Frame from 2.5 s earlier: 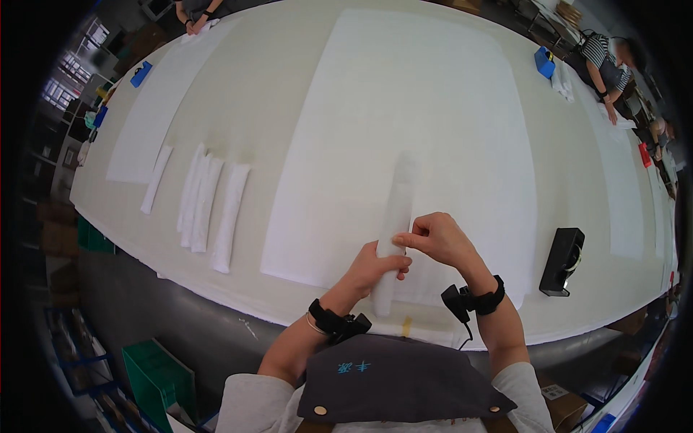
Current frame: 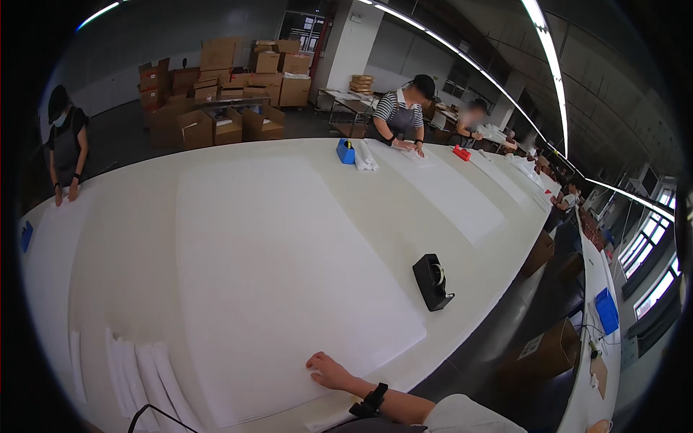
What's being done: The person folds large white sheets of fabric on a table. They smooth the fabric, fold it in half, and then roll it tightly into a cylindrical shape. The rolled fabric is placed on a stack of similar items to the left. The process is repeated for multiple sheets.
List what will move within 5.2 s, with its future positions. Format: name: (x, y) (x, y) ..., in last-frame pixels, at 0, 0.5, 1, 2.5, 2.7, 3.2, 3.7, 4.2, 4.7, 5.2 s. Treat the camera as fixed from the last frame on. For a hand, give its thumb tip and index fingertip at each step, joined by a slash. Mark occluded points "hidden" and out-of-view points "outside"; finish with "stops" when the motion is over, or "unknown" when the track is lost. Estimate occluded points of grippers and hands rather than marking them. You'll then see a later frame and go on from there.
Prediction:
rolled white fabric: (173, 386) (173, 386) (173, 386) (185, 423) (168, 398) stops
right hand: (313, 375)/(308, 366) (311, 373)/(306, 366) (318, 370)/(314, 364) (315, 398)/(295, 380) (312, 396)/(294, 379) (303, 380)/(304, 379) (355, 358)/(337, 354) (402, 320)/(391, 314) (410, 325)/(397, 318) (413, 311)/(403, 308)

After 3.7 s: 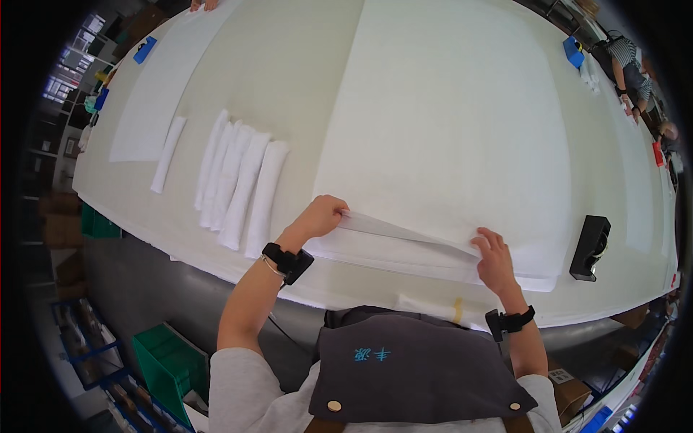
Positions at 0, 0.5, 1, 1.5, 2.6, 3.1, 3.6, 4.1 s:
large white fabric sheet: (455, 108) (448, 98) (442, 108) (440, 105) (434, 97) (440, 83) (437, 79) (443, 77)
left hand: (338, 214)/(343, 212) (331, 209)/(336, 203) (312, 208)/(306, 197) (314, 211)/(302, 196) (335, 191)/(366, 165) (339, 151)/(350, 135) (342, 145)/(349, 124) (351, 135)/(365, 118)
right hand: (487, 259)/(477, 243) (542, 255)/(540, 241) (543, 266)/(541, 250) (555, 257)/(551, 245) (556, 256)/(565, 225) (547, 208)/(544, 188) (546, 189)/(547, 174) (550, 190)/(550, 176)

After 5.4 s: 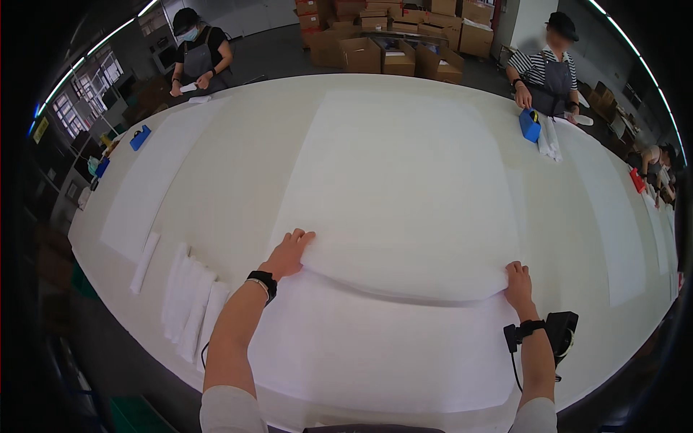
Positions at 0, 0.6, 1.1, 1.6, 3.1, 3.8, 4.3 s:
large white fabric sheet: (403, 189) (407, 193) (402, 207) (402, 223) (428, 236) (429, 235) (428, 250)
left hand: (295, 264)/(309, 246) (303, 279)/(316, 267) (289, 297)/(304, 287) (296, 311)/(301, 302) (343, 325)/(357, 304) (343, 322)/(353, 302) (318, 322)/(333, 310)
right hand: (510, 287)/(508, 273) (520, 302)/(516, 286) (520, 305)/(515, 293) (522, 317)/(521, 304) (528, 300)/(528, 294) (531, 308)/(530, 305) (519, 326)/(515, 315)

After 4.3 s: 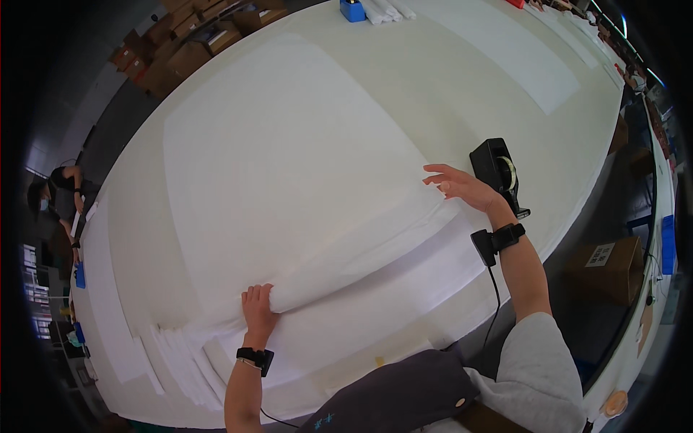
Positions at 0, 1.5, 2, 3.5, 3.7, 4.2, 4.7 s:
large white fabric sheet: (298, 184) (274, 210) (260, 227) (261, 226) (258, 233) (263, 229) (279, 205)
left hand: (272, 304)/(272, 288) (285, 294)/(286, 284) (212, 327)/(206, 320) (228, 327)/(224, 319) (222, 343)/(219, 337) (223, 340)/(227, 346) (208, 331)/(199, 320)
right hand: (440, 190)/(431, 181) (434, 194)/(421, 172) (408, 215)/(389, 212) (407, 214)/(387, 210) unknown

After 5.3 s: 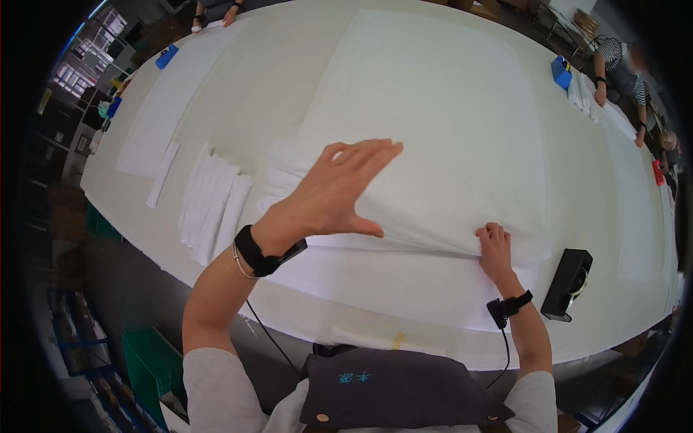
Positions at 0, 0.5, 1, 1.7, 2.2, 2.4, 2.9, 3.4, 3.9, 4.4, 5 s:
large white fabric sheet: (417, 162) (419, 176) (418, 189) (414, 189) (412, 202) (411, 203) (411, 206) (413, 197) (416, 207) (401, 205) (386, 205)
left hand: (369, 217)/(387, 150) (374, 240)/(387, 226) (287, 237)/(297, 228) (278, 230)/(289, 217) (370, 254)/(389, 240) (368, 258)/(382, 253) (369, 257)/(377, 245) (370, 233)/(371, 233) (373, 231)/(372, 232) (342, 239)/(351, 230) (289, 238)/(289, 232)
right hand: (486, 245)/(478, 232) (485, 247)/(480, 239) (516, 270)/(514, 257) (450, 274)/(447, 248) (432, 278)/(428, 261) (432, 268)/(430, 258) (438, 256)/(437, 251) (444, 238)/(448, 234) (511, 260)/(513, 253) (406, 241)/(410, 237) (409, 236)/(414, 237)

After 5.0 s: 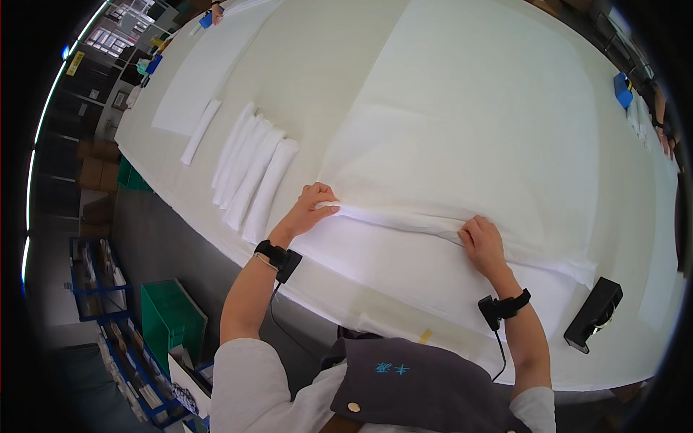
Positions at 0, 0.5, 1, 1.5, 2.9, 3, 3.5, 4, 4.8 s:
large white fabric sheet: (444, 195) (443, 196) (456, 199) (468, 215) (463, 226) (464, 228) (461, 224) (451, 233) (462, 228)
left hand: (336, 212)/(337, 205) (340, 195)/(329, 204) (286, 171)/(282, 187) (434, 232)/(441, 223) (433, 225)/(432, 223) (433, 225)/(432, 224) (358, 186)/(347, 193) (340, 214)/(336, 211) (355, 200)/(351, 201)
right hand: (461, 232)/(465, 234) (462, 232)/(467, 233) (456, 230)/(462, 231) (458, 237)/(466, 234) (557, 266)/(560, 269) (552, 267)/(554, 272) (560, 247)/(562, 260) (564, 250)/(566, 263) (573, 244)/(574, 238)

